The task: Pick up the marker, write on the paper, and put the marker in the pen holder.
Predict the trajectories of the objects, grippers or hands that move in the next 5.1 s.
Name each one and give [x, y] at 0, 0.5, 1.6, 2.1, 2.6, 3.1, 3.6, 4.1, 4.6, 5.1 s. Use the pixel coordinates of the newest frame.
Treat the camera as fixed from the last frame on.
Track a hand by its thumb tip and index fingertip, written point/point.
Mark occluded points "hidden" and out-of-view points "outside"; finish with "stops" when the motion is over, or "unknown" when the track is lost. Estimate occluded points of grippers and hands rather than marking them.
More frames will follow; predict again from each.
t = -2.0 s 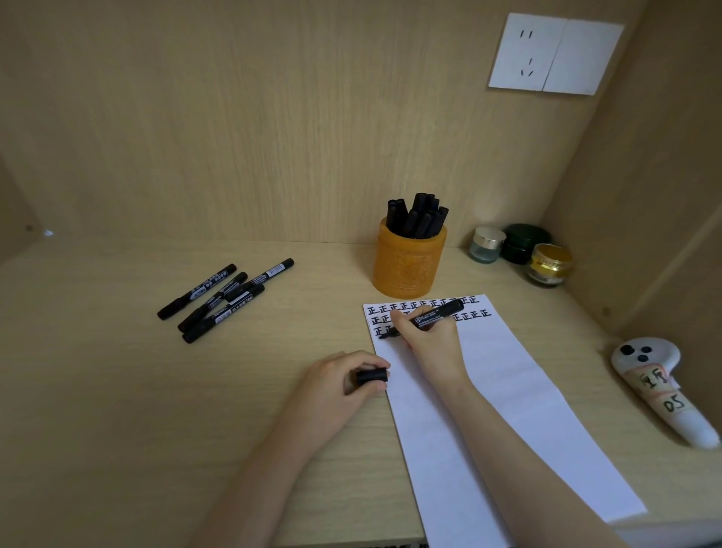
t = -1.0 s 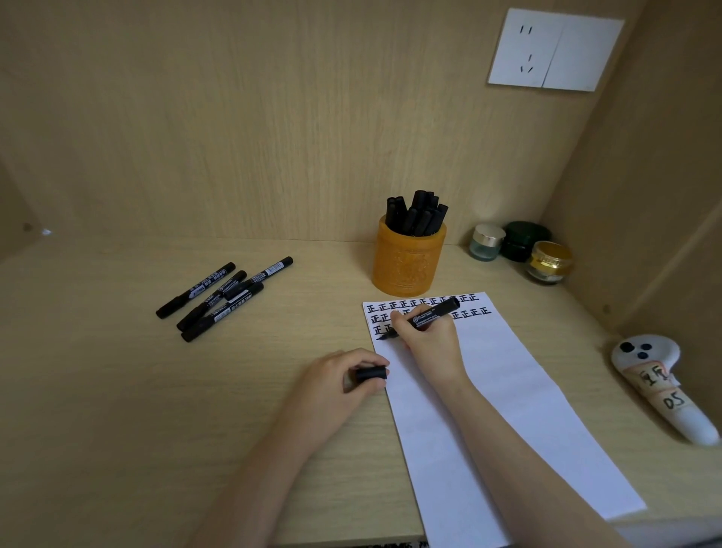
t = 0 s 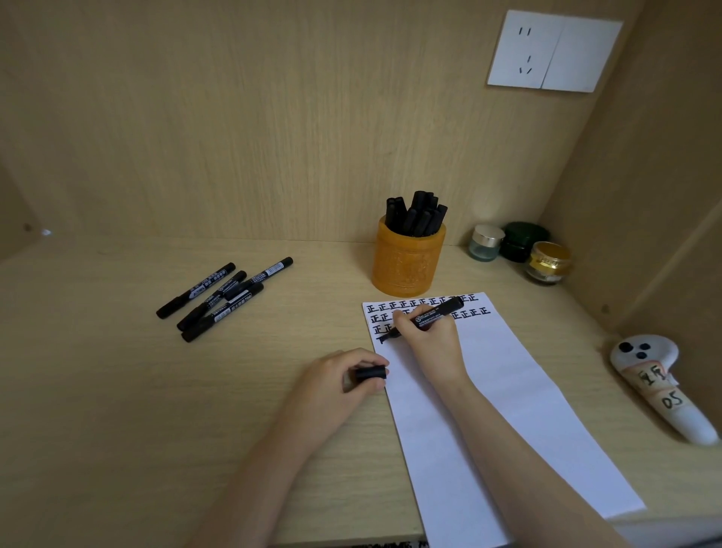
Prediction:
black marker: [424, 318] [421, 319] [435, 313] [423, 318] [394, 328] [375, 320] [404, 292] [436, 186] [419, 213] hidden
black marker cap: [370, 372] [369, 372] [368, 366] [355, 349] [353, 350] [337, 336] [387, 276] [449, 165] hidden hidden
left hand: [384, 380]/[391, 363] [385, 379]/[391, 362] [380, 374]/[388, 358] [368, 356]/[360, 342] [367, 358]/[360, 353] [354, 337]/[351, 327] [357, 317]/[359, 305] [355, 331]/[364, 327] [355, 333]/[365, 331] [286, 322]/[291, 304]
right hand: [396, 313]/[404, 333] [394, 320]/[401, 336] [408, 295]/[423, 325] [399, 302]/[422, 328] [374, 316]/[398, 344] [381, 309]/[401, 348] [385, 294]/[393, 283] [438, 184]/[460, 146] [405, 216]/[405, 201] [390, 269]/[380, 263]

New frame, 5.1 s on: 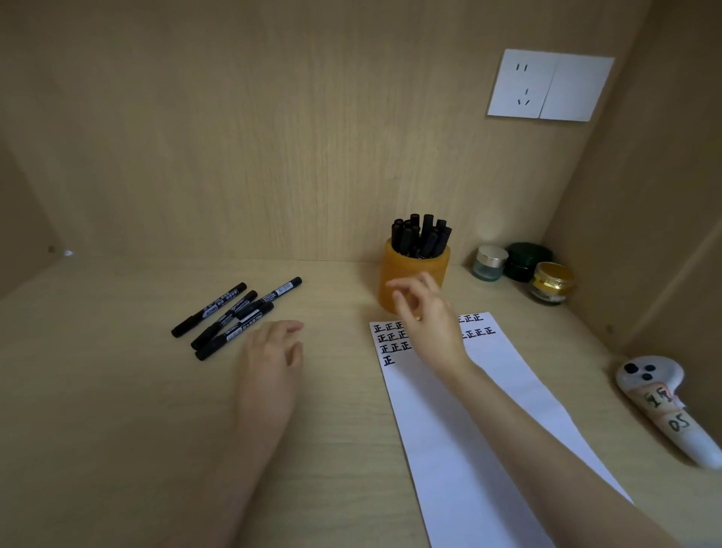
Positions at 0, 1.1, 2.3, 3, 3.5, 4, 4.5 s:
black marker: [235, 330] [380, 350] [450, 325] [441, 334] stops
black marker cap: hidden hidden [371, 390] [381, 401] stops
left hand: [296, 342]/[301, 324] [352, 365]/[369, 354] [389, 396]/[393, 373] [400, 407]/[407, 393] stops
right hand: [396, 290]/[387, 284] [363, 340]/[361, 344] [431, 310]/[431, 322] [419, 328]/[432, 351] [412, 330]/[416, 351] [420, 330]/[430, 353] [420, 336]/[422, 353]

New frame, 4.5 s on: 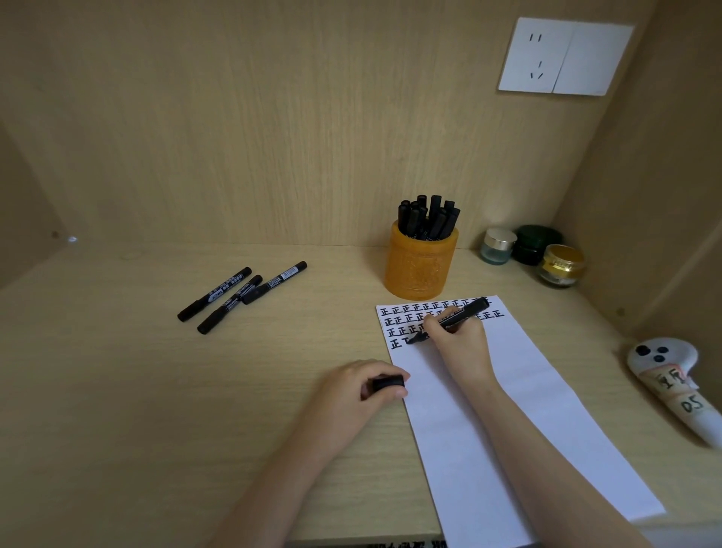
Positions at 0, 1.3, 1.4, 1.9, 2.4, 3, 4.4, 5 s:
black marker: [449, 320] [447, 322] [446, 322] [454, 321] [462, 315] [432, 326] [391, 327] [457, 191]
black marker cap: [388, 382] [387, 383] [388, 383] [387, 383] [372, 361] [367, 358] [368, 316] [470, 170]
left hand: [407, 389]/[413, 374] [407, 389]/[414, 376] [407, 389]/[414, 376] [407, 390]/[414, 376] [388, 368]/[395, 349] [386, 363]/[372, 352] [381, 322]/[377, 315] [366, 324]/[374, 328]
right hand: [427, 319]/[430, 336] [425, 319]/[429, 337] [422, 319]/[429, 339] [434, 319]/[442, 336] [440, 291]/[440, 313] [406, 311]/[423, 334] [383, 330]/[389, 324] [457, 186]/[484, 150]

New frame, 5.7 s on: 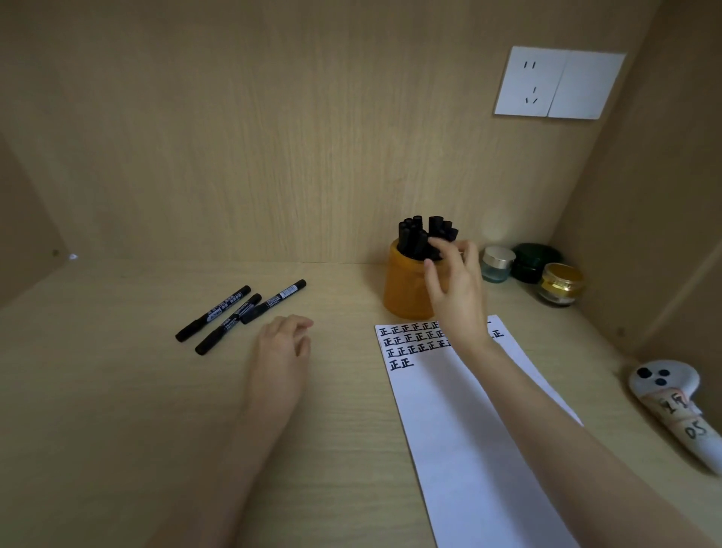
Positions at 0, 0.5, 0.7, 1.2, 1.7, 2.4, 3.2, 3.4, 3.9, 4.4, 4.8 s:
black marker: [274, 301] [280, 294] [296, 310] [404, 346] [417, 353] [456, 335] stops
black marker cap: hidden hidden hidden hidden [378, 377] [365, 387] [390, 404] stops
left hand: [305, 336]/[312, 321] [281, 305]/[277, 288] [288, 311]/[289, 297] [385, 368]/[391, 348] [401, 367]/[411, 363] [388, 373]/[394, 369] [409, 412]/[416, 397] stops
right hand: [429, 259]/[430, 239] [415, 329]/[400, 327] [418, 335]/[404, 333] [397, 330]/[393, 335] [389, 344]/[408, 376] [441, 317]/[444, 340] [431, 330]/[436, 350] [428, 329]/[435, 349] [433, 331]/[436, 350] stops

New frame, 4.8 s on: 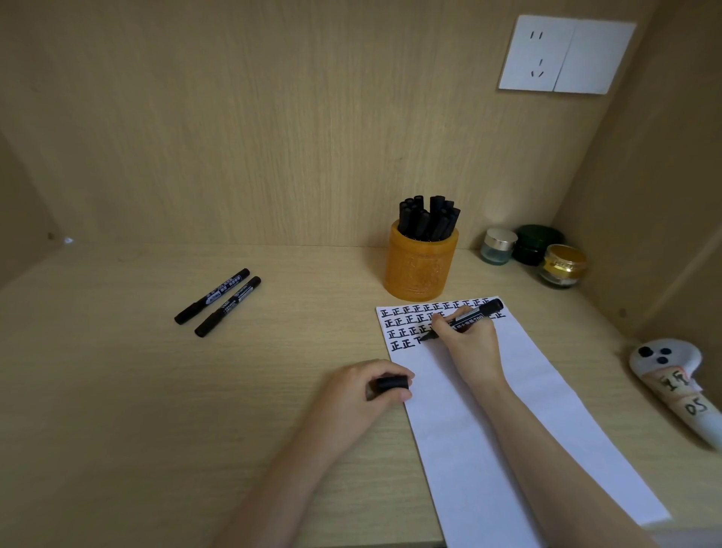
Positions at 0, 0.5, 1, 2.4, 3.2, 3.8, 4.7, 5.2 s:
black marker: [461, 320] [458, 321] [459, 322] [434, 334] [392, 330] [420, 285] [423, 206] [414, 211]
black marker cap: [391, 383] [392, 383] [391, 384] [378, 360] [354, 346] [403, 268] [429, 189] [416, 195]
left hand: [411, 391]/[417, 375] [410, 390]/[416, 375] [411, 390]/[417, 375] [394, 368]/[381, 356] [372, 344]/[364, 343] [364, 324]/[366, 322] [350, 327]/[361, 332] [350, 327]/[362, 331]
right hand: [435, 314]/[440, 332] [431, 317]/[437, 330] [431, 318]/[435, 331] [406, 318]/[431, 340] [402, 308]/[412, 359] [403, 289]/[410, 279] [428, 198]/[430, 173] [412, 207]/[413, 187]

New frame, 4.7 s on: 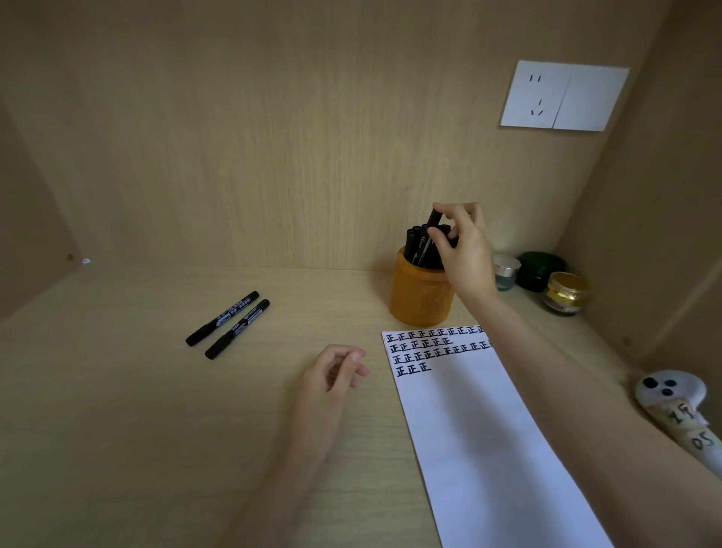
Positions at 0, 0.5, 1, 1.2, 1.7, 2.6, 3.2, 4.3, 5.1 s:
black marker: [238, 329] [238, 329] [238, 329] [238, 329] [238, 329] [238, 329] [238, 329] [414, 348] [484, 338]
black marker cap: [434, 219] [422, 225] [418, 227] [422, 224] hidden hidden hidden hidden hidden
black marker cap: hidden hidden hidden hidden hidden hidden hidden [378, 372] [390, 394]
left hand: [357, 353]/[367, 358] [357, 353]/[369, 357] [358, 352]/[370, 353] [374, 317]/[379, 301] [440, 232]/[446, 208] [416, 248]/[416, 223] [275, 327]/[281, 309] [386, 364]/[396, 365] [410, 403]/[415, 381]
right hand: [433, 228]/[435, 205] [417, 236]/[418, 217] [417, 237]/[416, 220] [425, 240]/[425, 204] [434, 244]/[438, 225] [434, 238]/[438, 222] [401, 309]/[389, 309] [392, 336]/[394, 355] [453, 323]/[458, 337]

